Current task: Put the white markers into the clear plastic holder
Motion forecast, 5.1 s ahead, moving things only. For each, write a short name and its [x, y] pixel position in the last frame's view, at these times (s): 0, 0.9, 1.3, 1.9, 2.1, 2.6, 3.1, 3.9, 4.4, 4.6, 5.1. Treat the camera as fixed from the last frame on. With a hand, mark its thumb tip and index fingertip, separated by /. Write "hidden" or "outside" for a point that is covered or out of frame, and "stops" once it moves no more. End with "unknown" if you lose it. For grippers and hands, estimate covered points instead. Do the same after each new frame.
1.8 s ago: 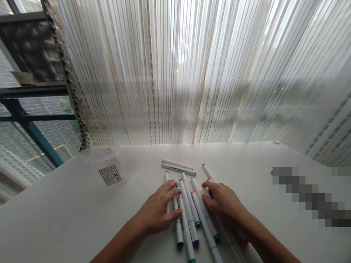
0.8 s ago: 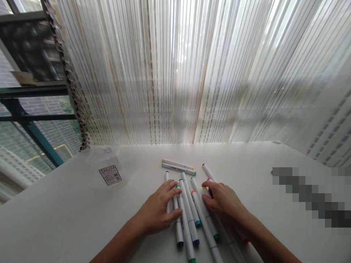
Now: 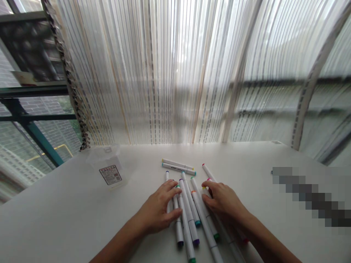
white marker with yellow ends: [222, 226] [221, 225] [221, 226] [221, 225] [221, 225] [216, 192] [217, 202] [218, 200] [217, 205] [218, 206] [218, 208]
clear plastic holder: [108, 168] [108, 168] [108, 168] [108, 168] [108, 168] [108, 168] [125, 173] [150, 180] stops
left hand: [180, 210]/[181, 190] [180, 209]/[182, 190] [180, 210]/[182, 190] [180, 209]/[182, 190] [178, 208]/[182, 189] [166, 184]/[170, 172] unknown
right hand: [206, 193]/[202, 188] [206, 192]/[202, 187] [206, 193]/[201, 187] [206, 192]/[202, 187] [206, 192]/[202, 187] [217, 169]/[215, 160] [210, 176]/[208, 164] [213, 172]/[211, 166] [209, 173]/[207, 166] stops

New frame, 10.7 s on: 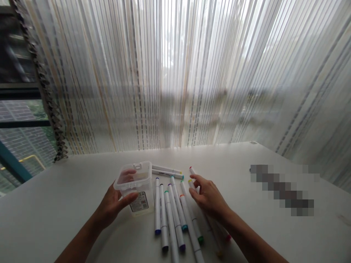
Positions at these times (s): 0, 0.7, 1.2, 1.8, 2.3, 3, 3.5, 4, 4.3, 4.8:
left hand: [136, 190]/[136, 173] [137, 190]/[136, 173] [137, 190]/[134, 171] [136, 190]/[134, 172] [137, 190]/[136, 172] [121, 183]/[124, 156] [124, 177]/[132, 160] [104, 152]/[103, 134] [125, 169]/[128, 158] [121, 182]/[130, 161]

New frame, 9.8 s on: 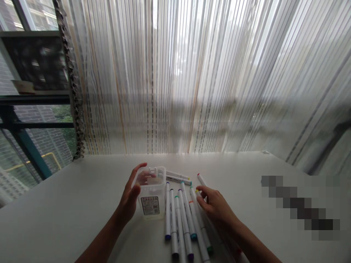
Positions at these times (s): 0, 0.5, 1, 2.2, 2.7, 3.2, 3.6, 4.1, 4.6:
white marker with yellow ends: [216, 228] [216, 228] [216, 228] [212, 204] [148, 157] [141, 184] [140, 193] stops
clear plastic holder: [151, 194] [152, 194] [152, 194] [152, 193] [147, 196] [140, 201] [144, 197] stops
white marker with pink ends: [221, 222] [221, 222] [221, 222] [221, 222] [221, 222] [221, 222] [221, 222] [218, 220] [212, 210]
right hand: [198, 195]/[194, 190] [198, 196]/[194, 191] [198, 196]/[193, 190] [210, 179]/[211, 173] [158, 138]/[162, 133] [141, 170]/[140, 170] [170, 164]/[171, 167] [203, 195]/[204, 196] [197, 191]/[199, 194]

